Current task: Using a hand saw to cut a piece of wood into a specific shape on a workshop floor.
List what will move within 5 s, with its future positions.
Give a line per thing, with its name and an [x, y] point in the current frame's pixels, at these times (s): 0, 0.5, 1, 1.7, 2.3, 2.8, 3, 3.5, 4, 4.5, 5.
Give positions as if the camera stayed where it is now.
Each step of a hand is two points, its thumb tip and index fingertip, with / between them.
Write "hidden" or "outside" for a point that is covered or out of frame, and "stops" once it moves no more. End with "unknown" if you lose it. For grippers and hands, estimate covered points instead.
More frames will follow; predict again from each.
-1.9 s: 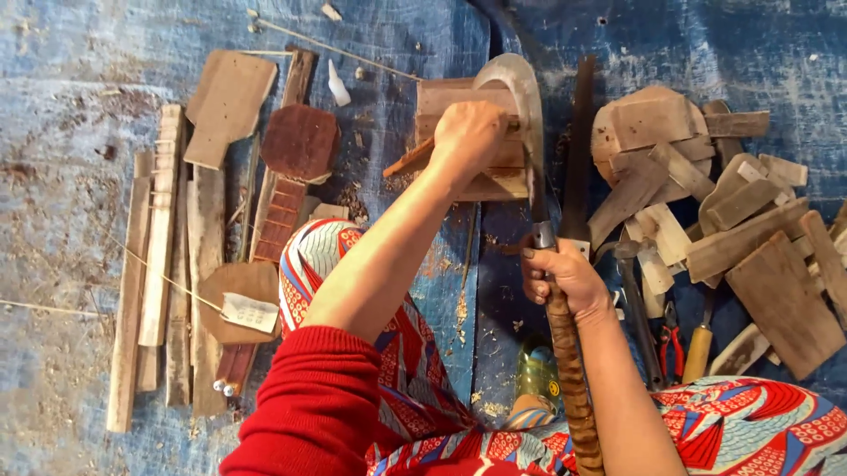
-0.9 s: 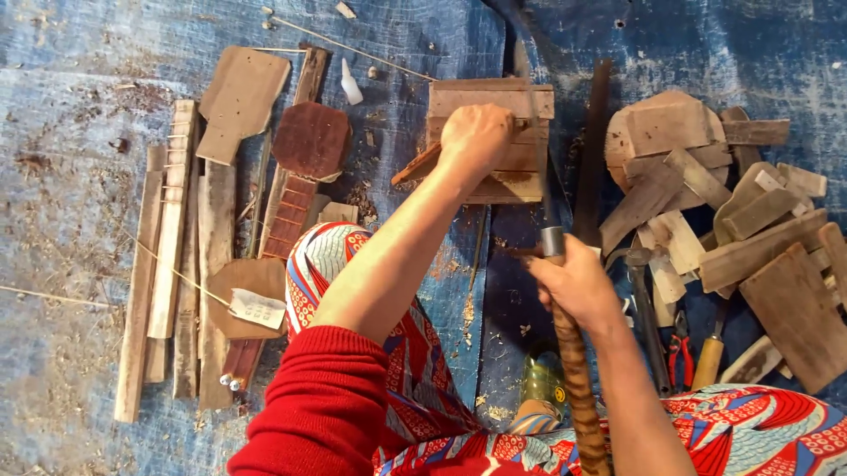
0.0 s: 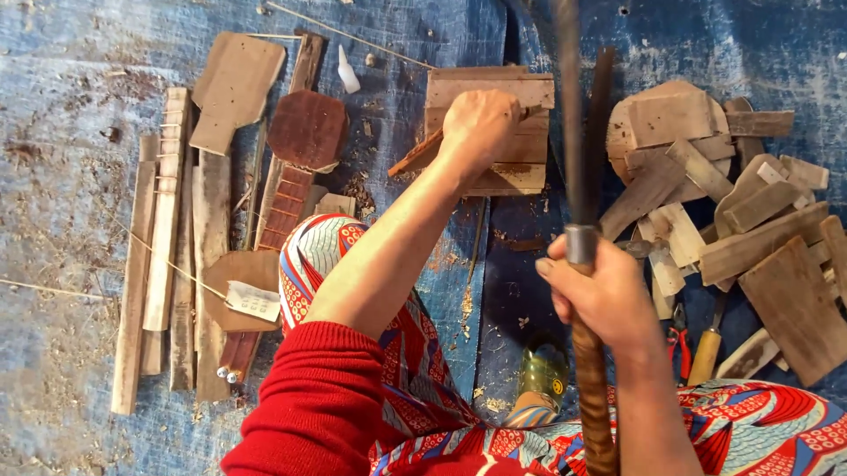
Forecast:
curved billhook with wooden handle: [580, 227] [545, 227] [620, 248] [774, 275] [699, 276] [675, 260] stops
dark brown square board with marked corners: [450, 140] [455, 141] [489, 146] [470, 144] [480, 144] [512, 146] [512, 146] [493, 152] [524, 123] [530, 104] [505, 105]
hand saw with white collar: [596, 145] [596, 145] [596, 145] [596, 145] [596, 145] [596, 145] [596, 145] [697, 139] [564, 137] [560, 147] [513, 128]
left hand: [498, 125]/[496, 134] [490, 114]/[491, 127] [500, 130]/[503, 113] [453, 139]/[454, 96] [479, 204]/[492, 145] [491, 230]/[489, 202] [490, 239]/[487, 217] [504, 182]/[494, 155] [533, 134]/[518, 109] [541, 124]/[527, 96] [514, 130]/[500, 101]
right hand: [546, 265]/[548, 258] [529, 256]/[531, 258] [597, 288]/[582, 258] [740, 296]/[756, 301] [682, 293]/[695, 281] [641, 258]/[654, 254] [647, 254]/[660, 255] [669, 262]/[687, 252] [590, 245]/[615, 232] [588, 239]/[609, 224] [550, 212]/[565, 201]

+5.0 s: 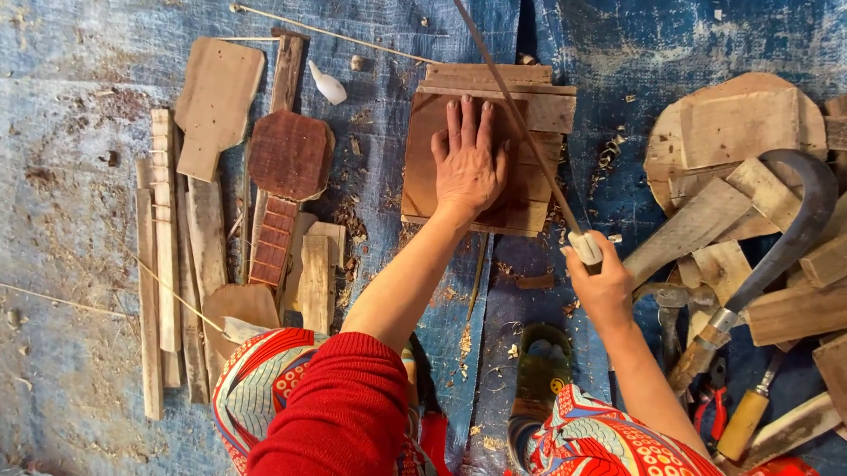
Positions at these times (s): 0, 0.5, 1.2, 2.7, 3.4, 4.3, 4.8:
hand saw with white collar: [521, 126] [510, 126] [532, 162] [533, 165] [523, 130] [535, 191] [536, 203]
right hand: [561, 254]/[583, 239] [551, 250]/[575, 234] [576, 291]/[594, 276] [562, 307]/[582, 292] [549, 259]/[570, 244] [560, 327]/[581, 314] [562, 337]/[583, 320]

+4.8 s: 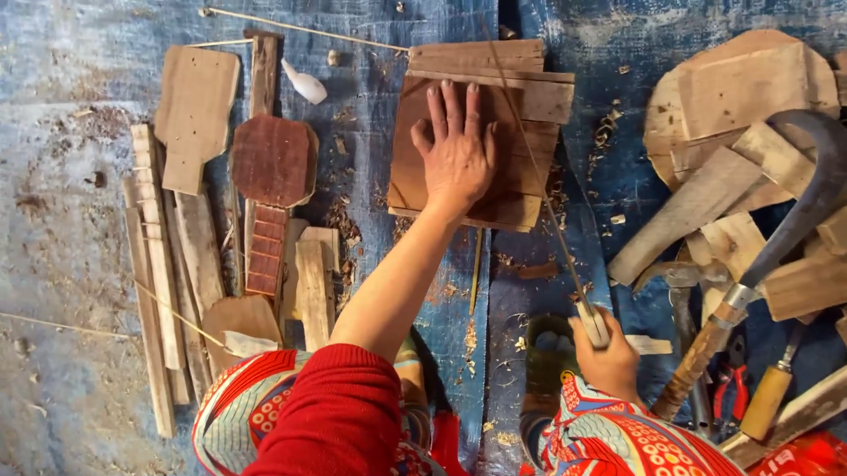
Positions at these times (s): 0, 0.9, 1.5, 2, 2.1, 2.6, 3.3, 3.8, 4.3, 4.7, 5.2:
dark brown square board with marked corners: [451, 147] [456, 135] [455, 136] [455, 134] [452, 137] [455, 131] [452, 129] [457, 131] [453, 130] [461, 127] [451, 131]
hand saw with white collar: [539, 178] [530, 140] [543, 177] [539, 170] [537, 180] [532, 150] [538, 178] [537, 158] [526, 134] [512, 84] [508, 91]
left hand: [491, 126]/[467, 82] [491, 113]/[471, 72] [489, 115]/[467, 75] [485, 112]/[464, 71] [488, 114]/[464, 73] [492, 120]/[473, 80] [491, 110]/[471, 67] [491, 114]/[470, 72] [488, 109]/[468, 70] [494, 117]/[474, 74] [492, 110]/[471, 67]
right hand: [573, 317]/[594, 298] [560, 283]/[580, 267] [574, 313]/[593, 295] [564, 306]/[584, 287] [572, 321]/[591, 302] [572, 293]/[586, 274] [575, 317]/[590, 299] [565, 297]/[588, 279] [557, 275]/[580, 259] [556, 219]/[573, 197] [554, 230]/[571, 212]

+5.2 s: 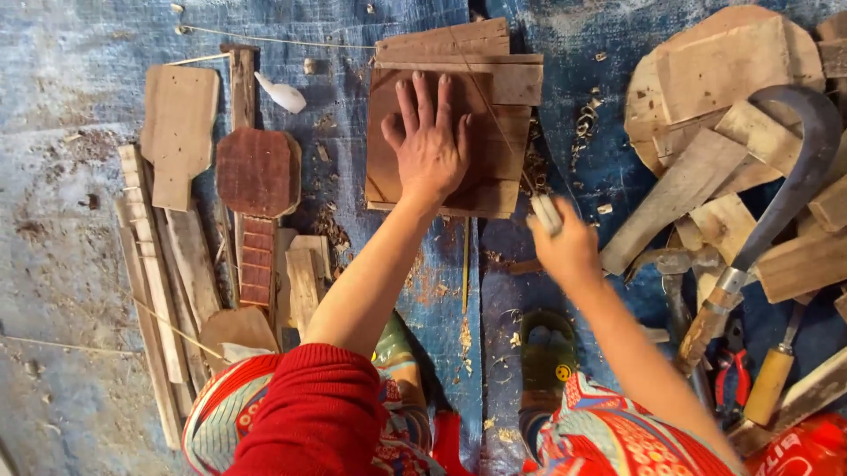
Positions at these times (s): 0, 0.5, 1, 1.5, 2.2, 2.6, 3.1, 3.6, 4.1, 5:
dark brown square board with marked corners: [429, 136] [431, 134] [429, 136] [433, 135] [436, 131] [440, 128] [443, 129] [444, 125] [436, 124] [443, 131]
hand saw with white collar: [483, 93] [507, 153] [512, 156] [519, 165] [508, 133] [522, 164] [522, 150] [513, 110] [523, 149] [506, 107]
right hand: [539, 228]/[556, 209] [563, 295]/[576, 275] [573, 294]/[583, 270] [568, 297]/[583, 277] [555, 260]/[568, 240] [558, 296]/[574, 275] [556, 290]/[576, 269] [547, 246]/[560, 224] [593, 294]/[601, 273] [553, 232]/[569, 215]

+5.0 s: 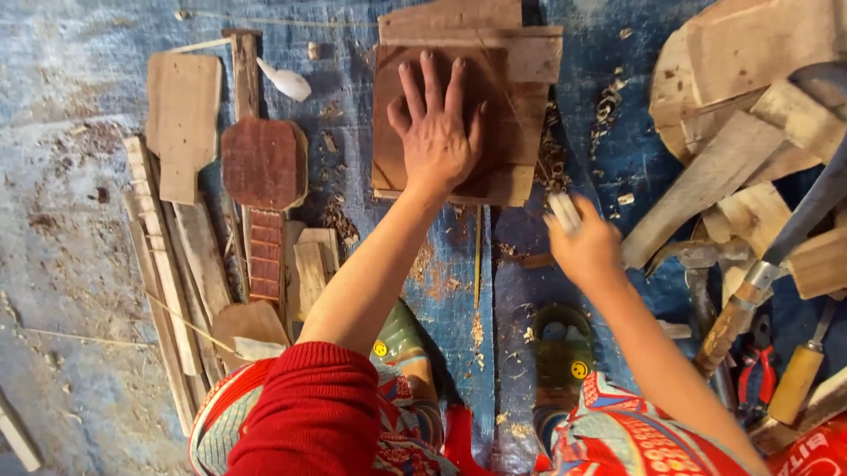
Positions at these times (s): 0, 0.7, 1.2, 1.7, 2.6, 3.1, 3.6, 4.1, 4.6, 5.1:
dark brown square board with marked corners: [439, 120] [441, 118] [440, 111] [445, 114] [456, 114] [445, 111] [446, 111] [444, 108] [437, 103] [452, 104]
hand saw with white collar: [507, 93] [513, 69] [501, 64] [513, 94] [521, 74] [522, 101] [524, 97] [546, 144] [544, 125] [779, 80]
left hand: [481, 106]/[452, 58] [484, 95]/[454, 47] [488, 97]/[455, 49] [490, 101]/[462, 55] [492, 102]/[469, 55] [487, 84]/[455, 43] [486, 90]/[453, 48] [486, 83]/[453, 37] [485, 84]/[452, 41] [437, 111]/[377, 56]
right hand: [557, 225]/[574, 206] [553, 190]/[564, 165] [555, 201]/[576, 178] [571, 244]/[586, 219] [554, 218]/[571, 189] [571, 236]/[583, 216] [580, 232]/[592, 211] [604, 297]/[619, 272] [594, 290]/[606, 275] [742, 228]/[765, 228]

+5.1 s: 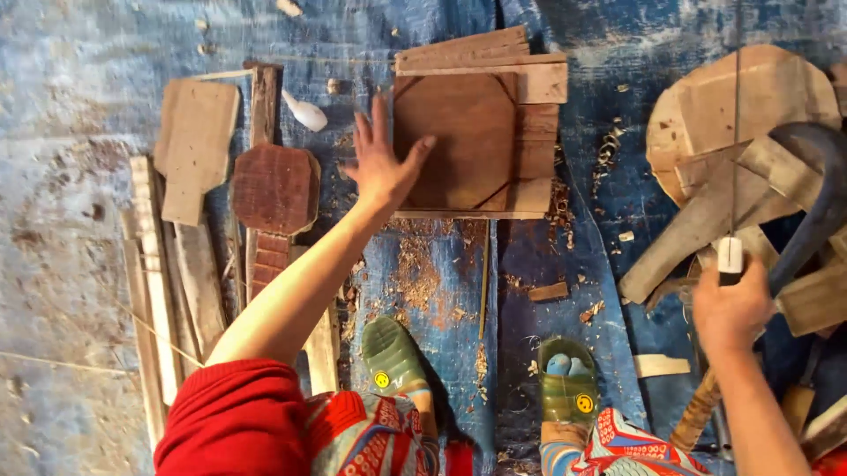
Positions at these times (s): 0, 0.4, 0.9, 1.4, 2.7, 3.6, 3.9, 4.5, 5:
dark brown square board with marked corners: [454, 141] [453, 145] [450, 122] [461, 132] [444, 136] [433, 137] stops
hand saw with white collar: [736, 139] [676, 120] [676, 120] [676, 120] [717, 129] [521, 128] [514, 135] [491, 89] [508, 91]
low wooden plank stool: [478, 135] [462, 137] [459, 113] [480, 124] [458, 134] stops
left hand: [440, 146]/[388, 94] [423, 135]/[401, 128] [420, 113]/[392, 108] [427, 140]/[416, 122] [493, 115]/[455, 78] [477, 115]/[441, 80] [477, 116]/[441, 78] [475, 112]/[441, 74] [478, 114]/[445, 72]
right hand: [712, 268]/[732, 269] [568, 180]/[586, 168] [509, 130]/[524, 116] [528, 138]/[525, 138] [643, 267]/[685, 244] [585, 282]/[609, 256] [594, 291]/[614, 264] [552, 219]/[569, 190] [558, 196]/[571, 165]

